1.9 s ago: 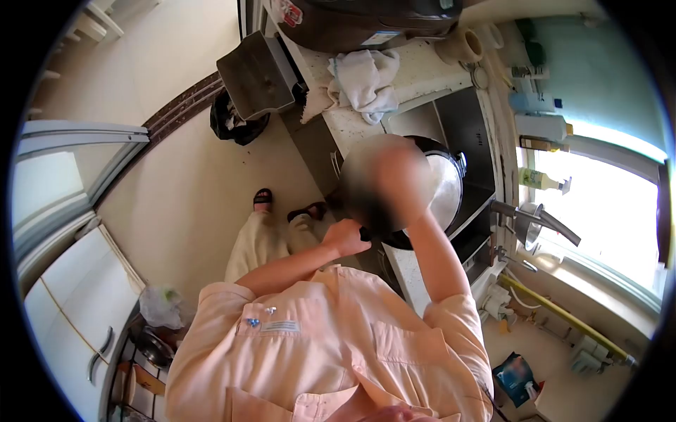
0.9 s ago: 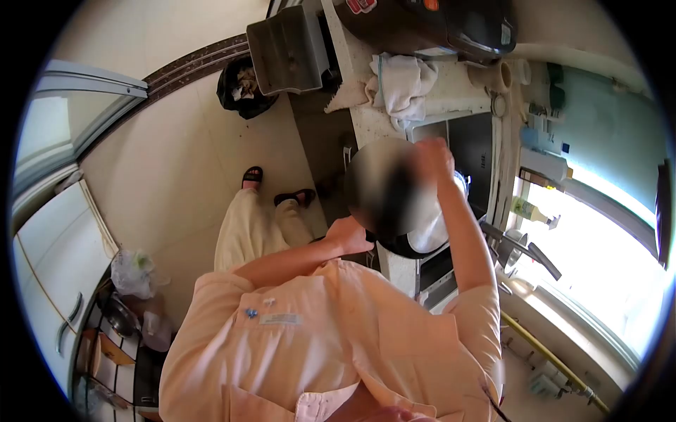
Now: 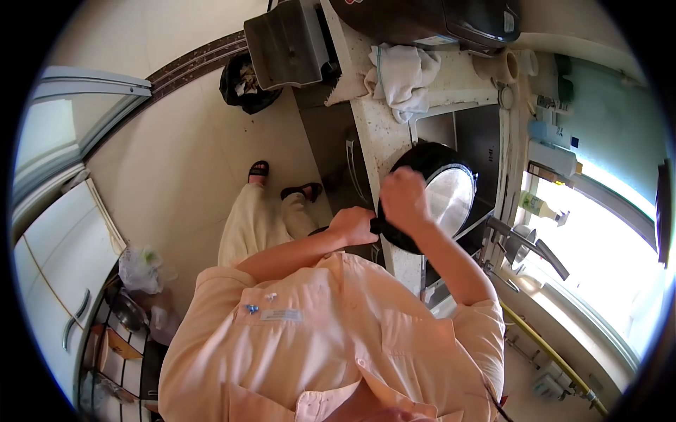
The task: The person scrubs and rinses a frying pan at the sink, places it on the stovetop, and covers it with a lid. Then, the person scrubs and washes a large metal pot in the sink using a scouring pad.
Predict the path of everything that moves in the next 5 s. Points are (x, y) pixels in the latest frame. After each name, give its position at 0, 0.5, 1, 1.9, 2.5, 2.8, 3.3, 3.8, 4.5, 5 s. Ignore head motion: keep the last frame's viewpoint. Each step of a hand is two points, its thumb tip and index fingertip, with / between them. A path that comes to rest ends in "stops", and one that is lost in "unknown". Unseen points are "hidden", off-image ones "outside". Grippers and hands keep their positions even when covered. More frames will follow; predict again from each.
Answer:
black frying pan: (431, 197) (424, 199) (434, 198) (428, 203) (421, 197) (422, 198) (445, 198) (506, 215) (502, 229) (504, 234)
steel wool scouring pad: hidden hidden hidden (460, 221) (428, 295) (429, 280) stops
left hand: (374, 237)/(369, 224) (373, 236)/(370, 225) (373, 236)/(368, 224) (373, 236)/(373, 221) (366, 229)/(364, 224) (371, 234)/(370, 228) (408, 220)/(406, 209) (508, 205)/(510, 192) (519, 212)/(521, 205) (521, 221)/(522, 213)
right hand: (388, 194)/(393, 196) (406, 168)/(410, 169) (398, 180)/(402, 181) (484, 232)/(477, 230) (451, 304)/(449, 305) (463, 247)/(458, 240) (455, 213)/(449, 204) (500, 249)/(502, 253) (505, 247)/(502, 243) (503, 247)/(502, 243)

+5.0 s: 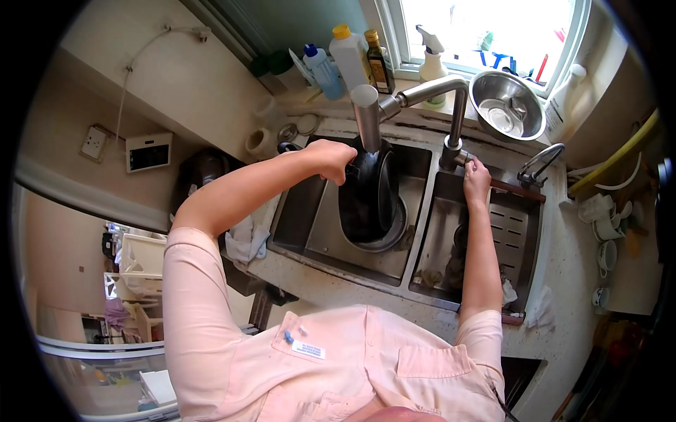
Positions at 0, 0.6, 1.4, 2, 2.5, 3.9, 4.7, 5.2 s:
black frying pan: (370, 196) (369, 196) (360, 202) (357, 202) (352, 198) (365, 202) (367, 200) (352, 192)
left hand: (336, 179)/(342, 167) (331, 183)/(337, 171) (324, 193)/(329, 182) (322, 197)/(326, 184) (318, 194)/(323, 182) (333, 195)/(341, 184) (335, 182)/(329, 176) (318, 183)/(314, 175)
right hand: (471, 159)/(472, 155) (471, 161)/(474, 157) (350, 134)/(369, 138) (341, 120)/(350, 122) (336, 112)/(347, 118) (470, 164)/(475, 153) stops

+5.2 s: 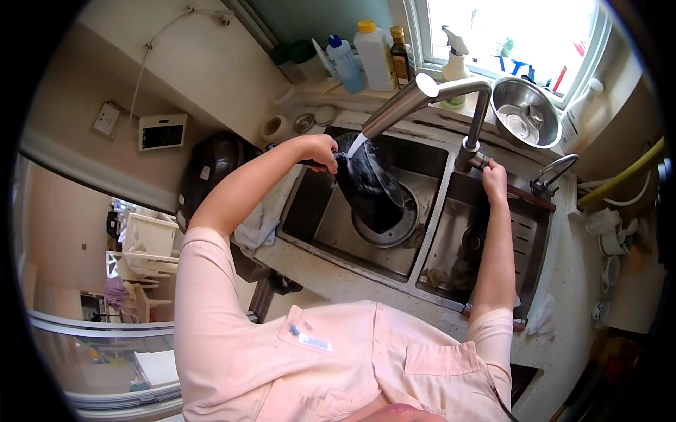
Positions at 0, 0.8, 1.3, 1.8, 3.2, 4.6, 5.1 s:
black frying pan: (369, 185) (341, 199) (338, 204) (336, 197) (343, 198) (334, 215) (299, 218)
left hand: (336, 173)/(332, 164) (295, 221)/(291, 218) (293, 239)/(293, 235) (305, 233)/(303, 232) (298, 225)/(296, 215) (283, 254)/(282, 250) (256, 287)/(256, 282)
right hand: (487, 165)/(488, 158) (391, 200)/(391, 207) (396, 197)/(387, 204) (342, 198)/(353, 181) (357, 170)/(365, 157) (431, 190)/(449, 186) (352, 173)/(353, 164)

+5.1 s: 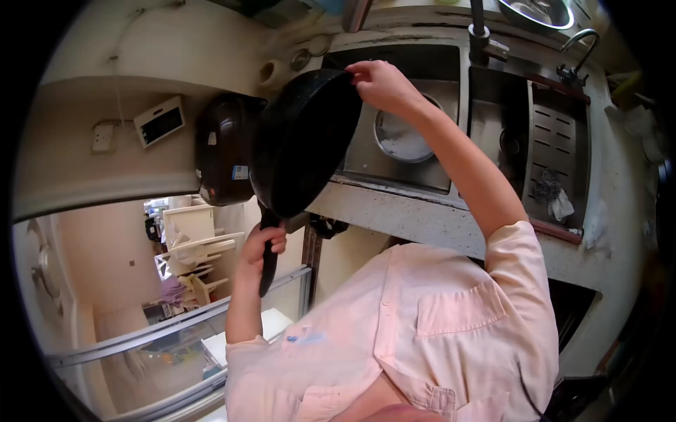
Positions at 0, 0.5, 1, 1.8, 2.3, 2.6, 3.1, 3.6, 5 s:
black frying pan: (306, 142) (281, 170) (304, 174) (317, 160) (316, 154) (343, 187) (351, 192) (349, 206) outside
left hand: (281, 231)/(281, 225) (282, 246)/(281, 240) (310, 246)/(308, 240) (294, 237)/(293, 231) (284, 241)/(274, 221) (282, 236)/(274, 220) (287, 221)/(282, 220) (273, 212)/(272, 205) outside
right hand: (351, 77)/(350, 71) (316, 88)/(310, 87) (330, 84)/(327, 79) (387, 137)/(378, 138) (392, 114)/(363, 123) (395, 130)/(375, 132) (400, 121)/(382, 125) (434, 119)/(408, 98) outside

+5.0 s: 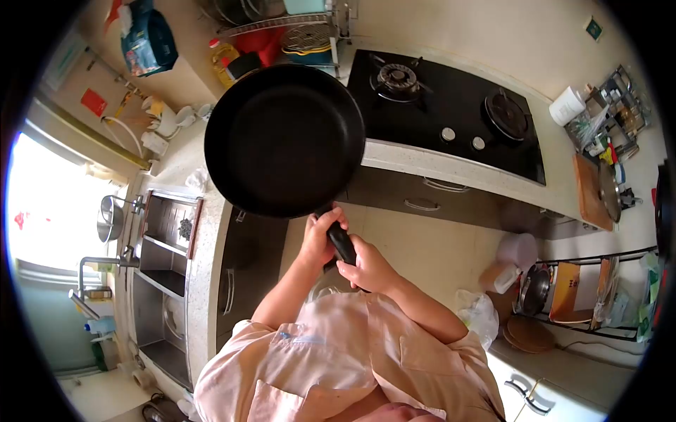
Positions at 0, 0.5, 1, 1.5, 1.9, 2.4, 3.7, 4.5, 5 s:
black frying pan: (285, 141) (289, 150) (292, 155) (351, 125) (396, 69) (401, 63) stops
left hand: (337, 210)/(336, 209) (331, 194)/(331, 191) (334, 199)/(332, 195) (392, 185)/(394, 188) (408, 102)/(413, 110) (406, 85)/(410, 91) (278, 224)/(276, 223) (175, 246)/(169, 240) (193, 195)/(188, 190)
right hand: (339, 264)/(342, 253) (351, 231)/(353, 223) (349, 232)/(348, 222) (393, 229)/(396, 216) (399, 130)/(402, 130) (396, 103)/(398, 103) (344, 184)/(340, 185) (243, 183)/(242, 175) outside

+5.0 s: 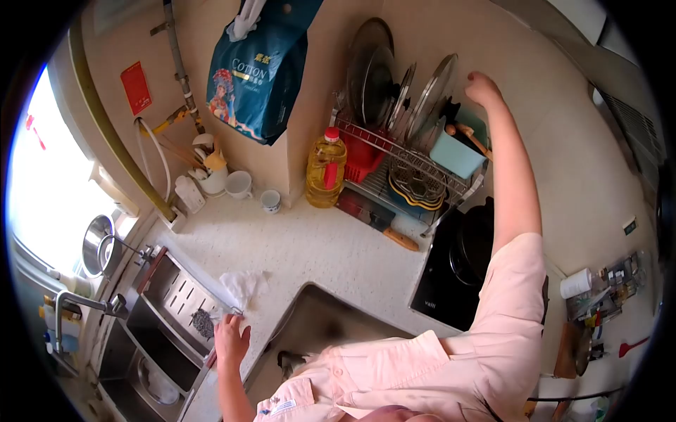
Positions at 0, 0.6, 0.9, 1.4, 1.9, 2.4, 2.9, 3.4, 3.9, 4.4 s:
glass lid with black knob: (433, 102) (433, 97) (434, 95) (406, 86) (352, 190) (415, 252) (453, 253) (502, 244) (490, 244) (487, 246)
left hand: (247, 330)/(242, 320) (358, 183)/(359, 168) (413, 138)/(404, 123) (405, 140)/(400, 129) (345, 292)/(346, 286) (363, 305)/(365, 295) (399, 306)/(407, 285) (345, 294)/(348, 275) (333, 293)/(334, 274) (334, 294)/(333, 279)
right hand: (466, 86)/(469, 78) (445, 116)/(450, 112) (446, 115)/(450, 111) (450, 92)/(451, 86) (415, 233)/(435, 209) (436, 282)/(451, 273) (478, 270)/(487, 262) (510, 236)/(513, 227) (499, 236)/(501, 227) (496, 238)/(501, 227)

